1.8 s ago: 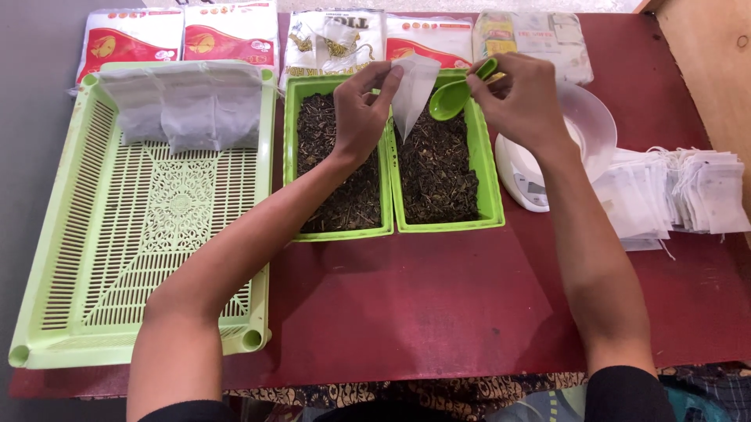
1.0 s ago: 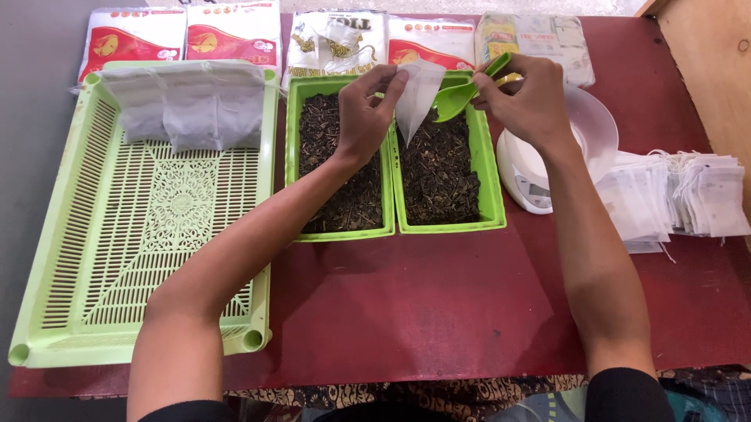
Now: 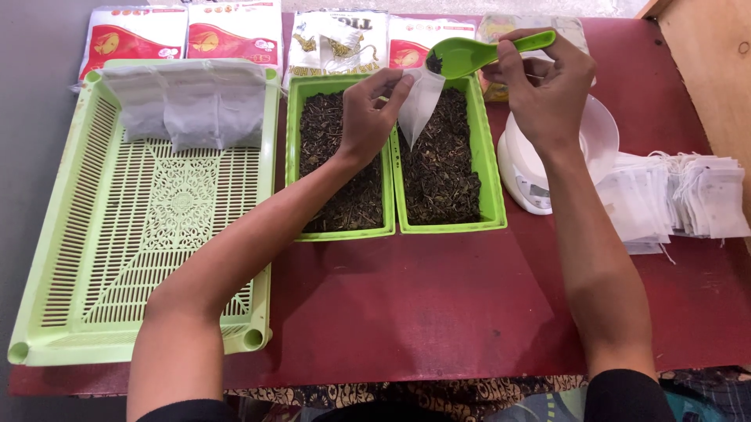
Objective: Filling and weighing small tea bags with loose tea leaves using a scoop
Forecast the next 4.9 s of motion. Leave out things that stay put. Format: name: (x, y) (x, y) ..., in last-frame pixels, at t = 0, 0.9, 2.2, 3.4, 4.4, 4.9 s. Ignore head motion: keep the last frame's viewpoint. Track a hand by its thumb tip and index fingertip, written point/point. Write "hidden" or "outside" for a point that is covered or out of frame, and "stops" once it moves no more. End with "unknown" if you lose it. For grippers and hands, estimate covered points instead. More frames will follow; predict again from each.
green plastic scoop: (465, 55) (469, 101) (452, 135) stops
white drawstring tea bag: (418, 103) (417, 87) (446, 64) (429, 70) (450, 76) (449, 51)
left hand: (413, 82)/(414, 81) (402, 72)/(411, 65) (412, 87)/(431, 92) (438, 113)/(433, 96) (431, 106)/(433, 94) (426, 97)/(431, 85)
right hand: (502, 42)/(501, 44) (484, 81)/(486, 75) (467, 70)/(475, 76) (446, 86)/(459, 85) (445, 93)/(470, 79) (450, 93)/(467, 85)

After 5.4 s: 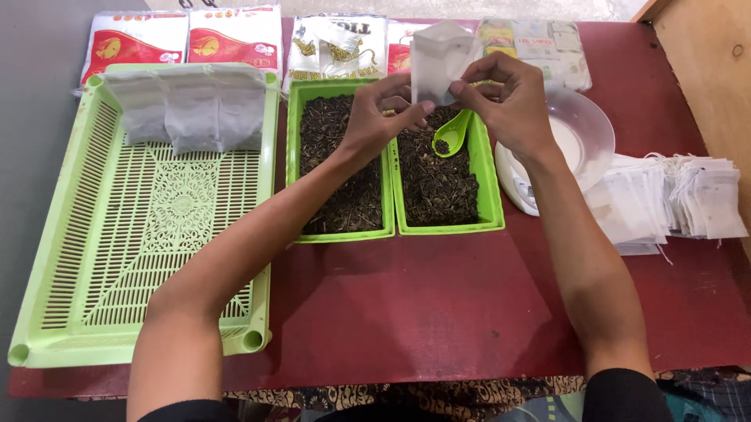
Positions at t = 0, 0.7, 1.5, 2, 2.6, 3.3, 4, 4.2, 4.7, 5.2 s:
white drawstring tea bag: (440, 64) (428, 77) (431, 76) (432, 79) (433, 82) (427, 78) (430, 81) (431, 78) (434, 83) (435, 86)
left hand: (433, 110)/(428, 78) (431, 106)/(427, 81) (424, 98)/(426, 90) (425, 100)/(428, 89) (418, 96)/(421, 85) (421, 99)/(420, 89) (427, 103)/(427, 100) (423, 102)/(425, 95) (427, 101)/(428, 91) (428, 105)/(434, 98)
right hand: (451, 85)/(465, 82) (445, 92)/(460, 91) (449, 82)/(453, 92) (438, 100)/(448, 108) (437, 99)/(433, 88) (433, 99)/(428, 99) (435, 100)/(437, 99) (438, 96)/(439, 92) (430, 105)/(426, 94) (445, 92)/(455, 103)

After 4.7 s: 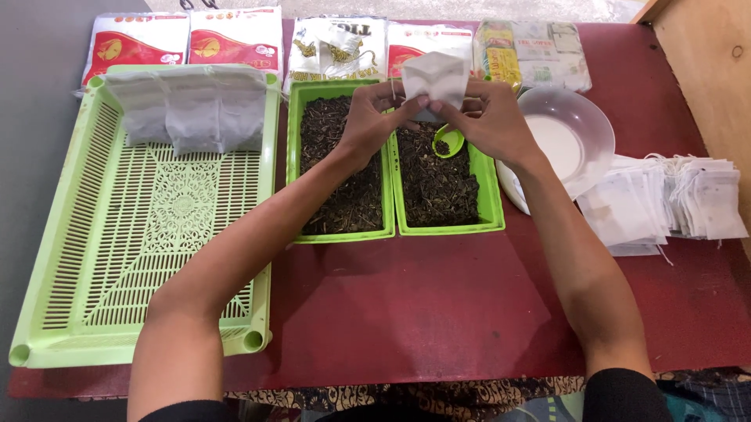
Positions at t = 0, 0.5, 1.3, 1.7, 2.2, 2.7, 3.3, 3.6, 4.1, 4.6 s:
left hand: (427, 103)/(428, 93) (429, 107)/(434, 100) (427, 101)/(431, 100) (423, 100)/(425, 104) (425, 105)/(429, 96) (427, 109)/(429, 101) (430, 111)/(432, 104) (427, 105)/(429, 96) (432, 115)/(431, 107) (434, 113)/(425, 124)
right hand: (430, 107)/(427, 96) (446, 94)/(456, 105) (447, 92)/(458, 113) (447, 90)/(451, 101) (447, 89)/(451, 106) (448, 88)/(455, 104) (460, 79)/(462, 84) (449, 93)/(457, 100) (458, 86)/(463, 97) (446, 99)/(455, 105)

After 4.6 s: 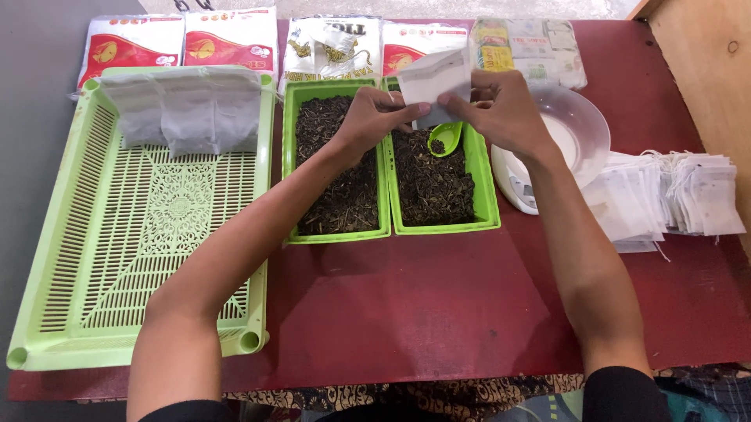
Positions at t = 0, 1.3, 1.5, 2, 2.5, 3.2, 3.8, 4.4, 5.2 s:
white drawstring tea bag: (435, 87) (544, 82) (568, 100) (558, 131) (556, 133) (547, 131) stops
left hand: (428, 113)/(419, 123) (517, 103)/(507, 93) (541, 121)/(531, 121) (534, 146)/(526, 144) (529, 143)/(525, 143) (532, 137)/(524, 138) (534, 141)/(532, 113) (530, 140)/(532, 114) (537, 132)/(540, 116)
right hand: (439, 98)/(448, 104) (560, 83)/(568, 85) (584, 105)/(588, 106) (573, 136)/(580, 140) (578, 139)/(585, 146) (598, 139)/(598, 128) (596, 139)/(596, 124) (594, 142)/(578, 129) (609, 143)/(592, 129)

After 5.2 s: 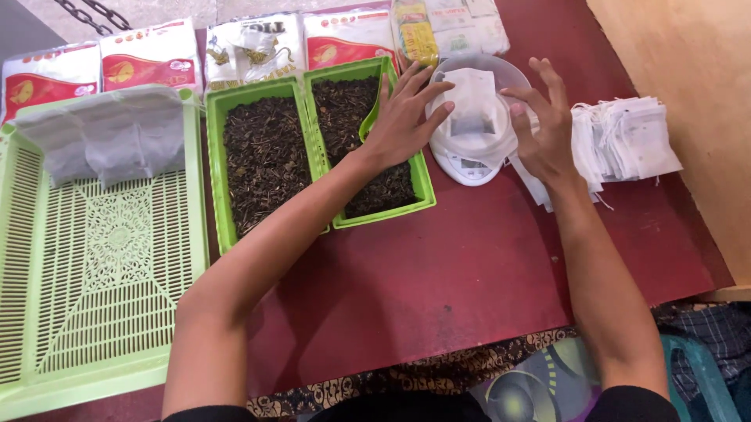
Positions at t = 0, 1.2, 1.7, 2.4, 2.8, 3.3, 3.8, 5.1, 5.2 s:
white drawstring tea bag: (472, 102) (472, 102) (472, 102) (472, 102) (472, 102) (472, 102) (484, 111) (493, 114) (493, 114)
left hand: (452, 105)/(456, 88) (449, 116)/(461, 94) (451, 116)/(461, 92) (451, 117)/(462, 94) (450, 119)/(460, 98) (462, 137)/(472, 125) (469, 146)/(457, 144) (482, 126)/(479, 116) (479, 126)/(478, 121)
right hand: (516, 104)/(503, 93) (485, 169)/(482, 109) (481, 172)/(481, 112) (489, 179)/(495, 104) (530, 115)/(517, 92) (525, 109)/(505, 108) (494, 128)/(498, 126) (507, 119)/(510, 119) (506, 118)/(510, 118)

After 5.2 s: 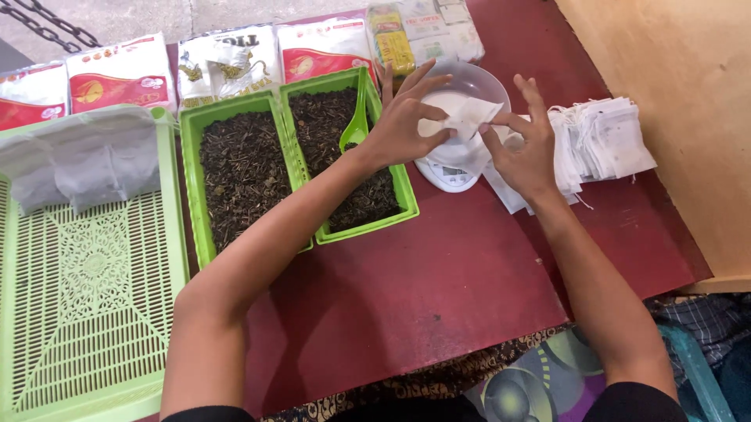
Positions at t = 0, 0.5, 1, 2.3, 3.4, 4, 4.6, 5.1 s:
white drawstring tea bag: (471, 121) (466, 125) (464, 138) (472, 131) (469, 111) (468, 111) (468, 111) (472, 119)
left hand: (457, 134)/(455, 129) (448, 119)/(449, 116) (435, 127)/(446, 124) (443, 122)/(449, 117) (444, 123)/(439, 125) (445, 125)/(438, 127) (443, 125)/(437, 129) (450, 131)/(438, 131)

